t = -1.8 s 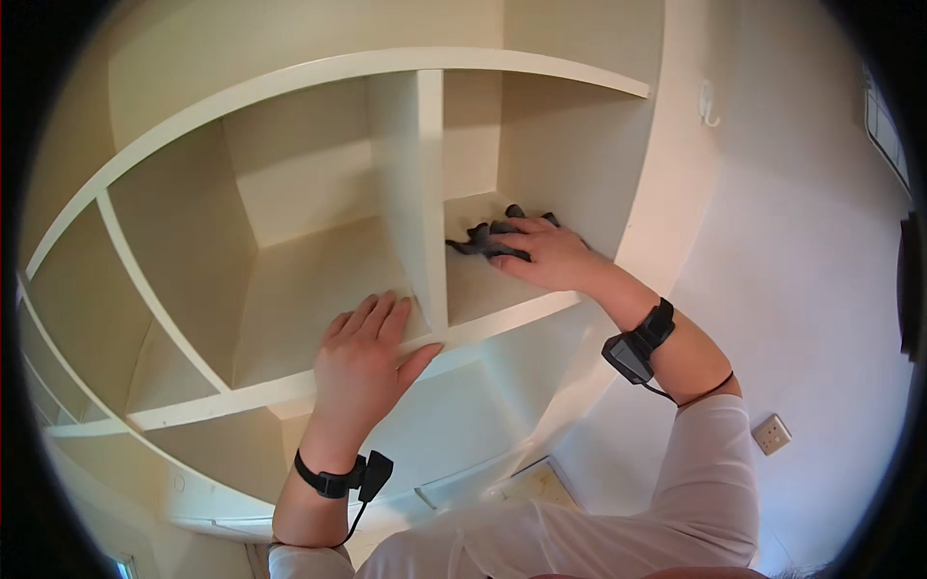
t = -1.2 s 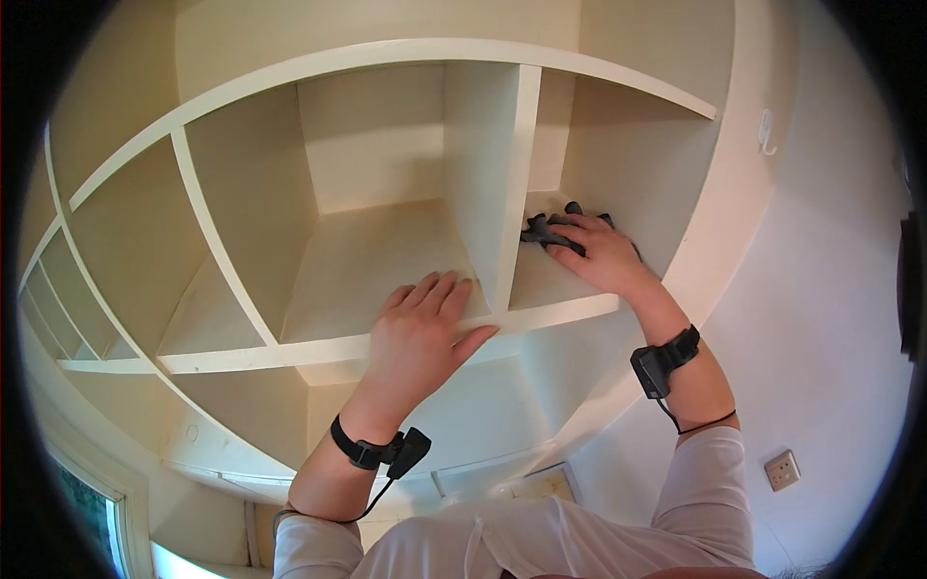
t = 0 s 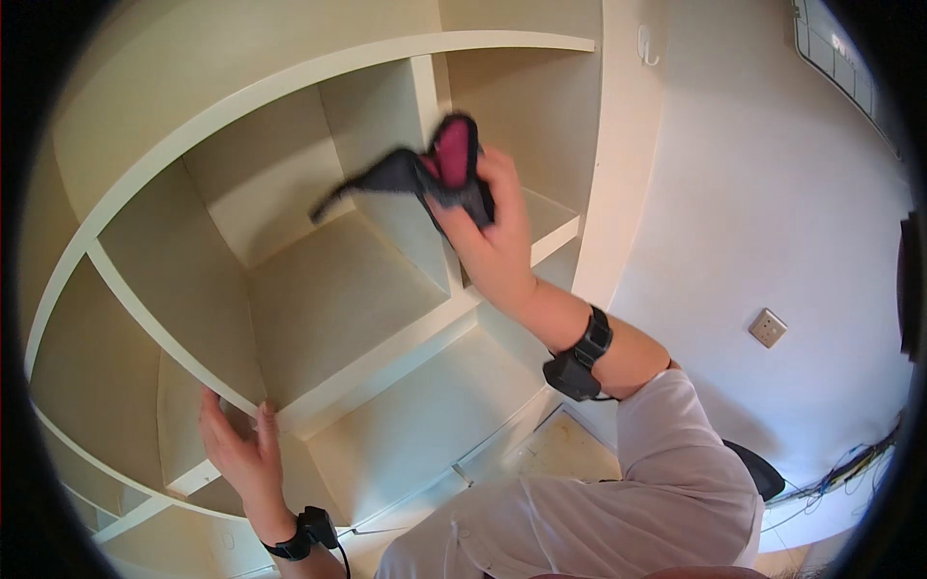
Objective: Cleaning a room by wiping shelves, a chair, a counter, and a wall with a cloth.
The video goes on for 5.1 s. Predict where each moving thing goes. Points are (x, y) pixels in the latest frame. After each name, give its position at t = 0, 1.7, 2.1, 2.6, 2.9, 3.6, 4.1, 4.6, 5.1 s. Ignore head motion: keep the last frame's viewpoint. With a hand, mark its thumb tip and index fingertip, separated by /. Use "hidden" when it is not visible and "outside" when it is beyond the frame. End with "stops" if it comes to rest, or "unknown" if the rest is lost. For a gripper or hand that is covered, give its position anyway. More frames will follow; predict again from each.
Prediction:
dark gray and magenta cloth: (439, 174) (354, 290) (348, 255) (316, 279) (325, 338) (314, 266) (316, 329) (298, 269) (311, 329)
left hand: (257, 404)/(204, 382) (281, 441)/(252, 414) (286, 438)/(256, 417) (285, 438)/(254, 414) (286, 439)/(252, 413) (286, 438)/(253, 414) (285, 438)/(252, 413) stops
right hand: (437, 203)/(458, 157) (336, 340)/(339, 294) (325, 297)/(334, 256) (291, 338)/(295, 313) (316, 386)/(320, 350) (276, 323)/(279, 295) (300, 383)/(315, 355) (266, 312)/(274, 287) (305, 371)/(310, 341)

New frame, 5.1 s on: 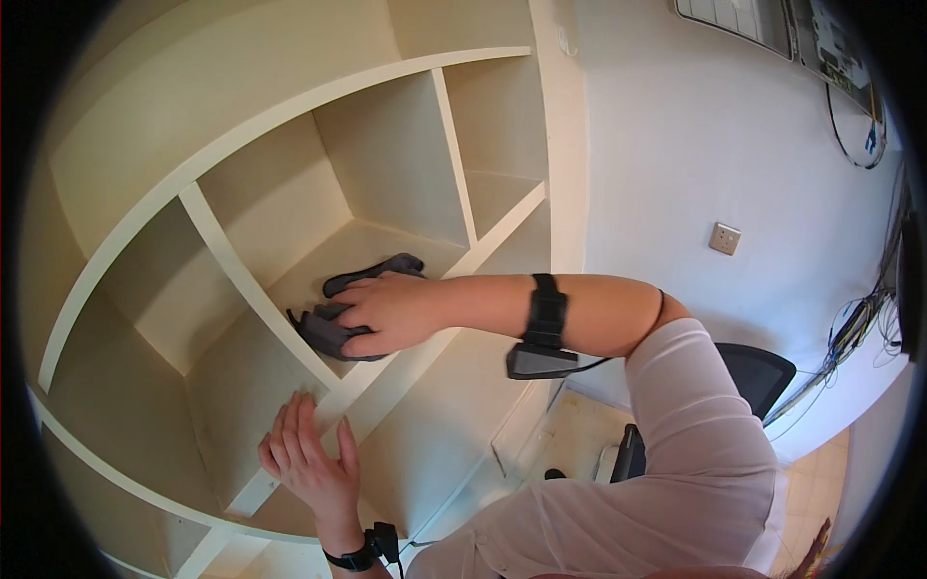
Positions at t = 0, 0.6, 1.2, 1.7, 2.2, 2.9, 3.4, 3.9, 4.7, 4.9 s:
dark gray and magenta cloth: (348, 311) (378, 292) (435, 284) (281, 341) (288, 342) (320, 290) (262, 410) (256, 433) (225, 441) (237, 427)
left hand: (337, 420)/(303, 399) (341, 418)/(307, 397) (335, 424)/(302, 400) (337, 420)/(303, 401) (338, 420)/(300, 401) (346, 412)/(310, 394) (358, 422)/(323, 399) (362, 423)/(328, 407) (309, 443)/(272, 421) (308, 502)/(281, 483)
right hand: (351, 348)/(345, 328) (377, 326)/(383, 311) (447, 311)/(432, 291) (313, 337)/(296, 301) (287, 346)/(281, 284) (299, 288)/(291, 301) (276, 402)/(224, 368) (265, 434)/(253, 413) (229, 440)/(236, 429) (239, 433)/(243, 418)

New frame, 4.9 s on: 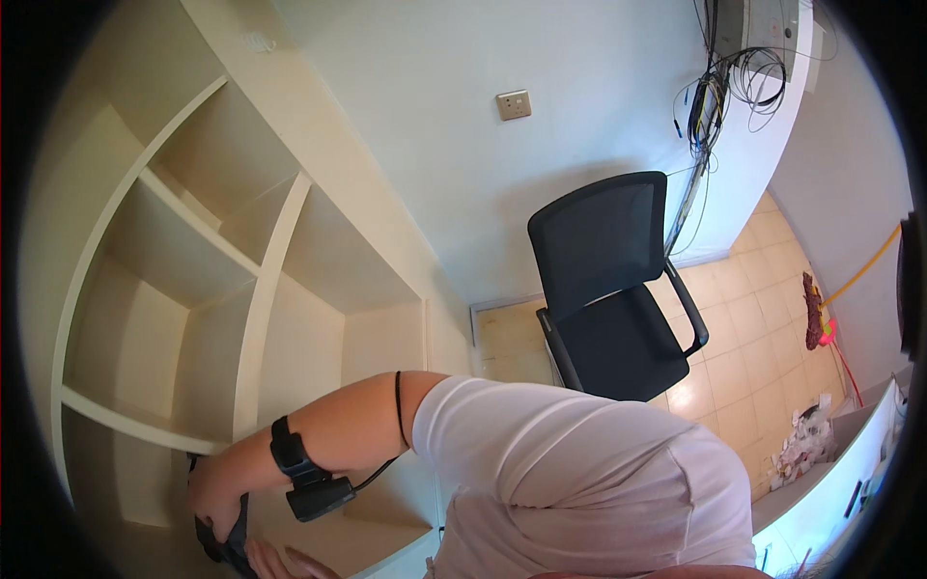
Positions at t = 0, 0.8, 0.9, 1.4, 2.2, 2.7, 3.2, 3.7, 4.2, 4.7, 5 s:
dark gray and magenta cloth: (220, 533) (194, 490) (198, 505) (200, 516) (228, 533) (206, 419) (224, 476) (218, 462) (221, 498) (194, 478) (216, 509)
left hand: (289, 552)/(261, 550) outside outside outside outside outside outside outside outside outside outside
right hand: (222, 536)/(220, 523) (205, 511)/(200, 489) (213, 526)/(211, 507) (218, 543)/(206, 520) (270, 567)/(248, 558) (200, 490)/(190, 465) (237, 505)/(218, 479) (225, 497)/(213, 476) (242, 521)/(222, 488) (219, 527)/(202, 496) (247, 563)/(237, 545)

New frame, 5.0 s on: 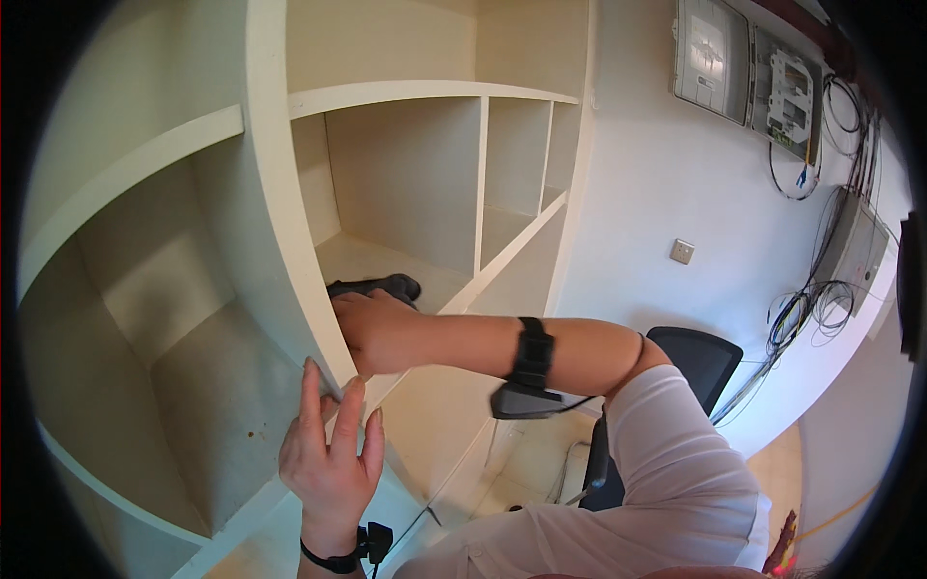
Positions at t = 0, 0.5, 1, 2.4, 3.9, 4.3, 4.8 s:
dark gray and magenta cloth: (369, 294) (391, 292) (409, 130) (328, 344) (212, 426) (249, 431) (222, 396)
left hand: (369, 415)/(353, 383) (372, 417)/(358, 384) (365, 417)/(354, 386) (308, 430)/(315, 422) (211, 473)/(152, 451) (245, 448)/(207, 415) (242, 378)/(216, 366)
right hand: (332, 354)/(327, 339) (420, 305)/(415, 293) (420, 164)/(416, 150) (354, 409)/(345, 374) (307, 492)/(251, 456) (383, 350)/(370, 340) (386, 360)/(378, 352)

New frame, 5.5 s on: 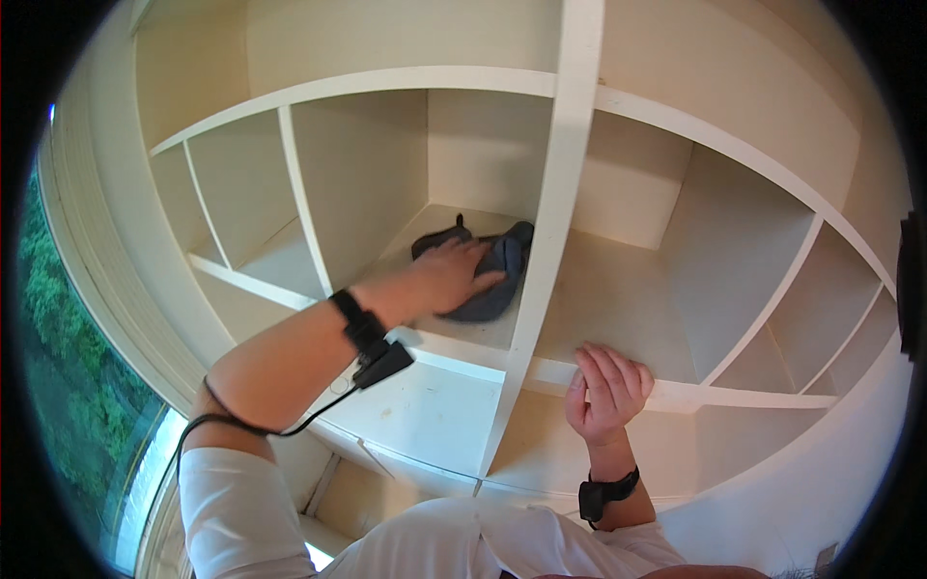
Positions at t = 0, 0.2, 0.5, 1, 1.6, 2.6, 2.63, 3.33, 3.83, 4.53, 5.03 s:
dark gray and magenta cloth: (475, 269) (451, 253) (430, 288) (450, 261) (468, 266) (446, 300) (444, 307) (377, 239) (377, 193) (243, 186) (336, 252)
left hand: (498, 279)/(485, 245) (477, 251)/(450, 227) (441, 298)/(420, 265) (469, 263)/(441, 243) (494, 274)/(471, 246) (450, 311)/(437, 293) (443, 315)/(433, 294) (363, 283)/(368, 256) (352, 236)/(359, 207) (254, 187)/(268, 175) (339, 229)/(357, 239)

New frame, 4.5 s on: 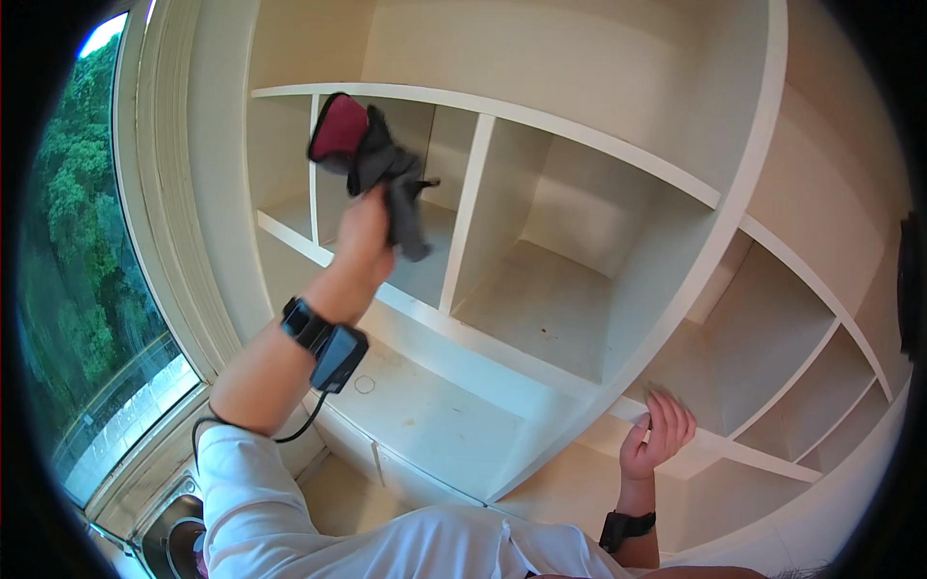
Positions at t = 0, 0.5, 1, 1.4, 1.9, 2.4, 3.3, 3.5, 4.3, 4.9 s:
dark gray and magenta cloth: (374, 166) (449, 261) (464, 227) (459, 278) (468, 261) (403, 232) (410, 267) (394, 274) (419, 386) (538, 541)
left hand: (390, 172)/(400, 166) (459, 240)/(474, 255) (464, 243)/(472, 245) (449, 294)/(461, 282) (461, 277)/(457, 272) (401, 246)/(391, 243) (389, 286)/(386, 267) (392, 297)/(393, 273) (413, 399)/(413, 378) (540, 543)/(536, 529)
right hand: (646, 417)/(650, 396) (653, 417)/(657, 398) (462, 338)/(452, 323) (465, 323)/(457, 294) (467, 328)/(457, 293) (465, 331)/(455, 297) (454, 339)/(446, 298) (440, 336)/(441, 298) (527, 509)/(528, 496) (562, 533)/(545, 526)

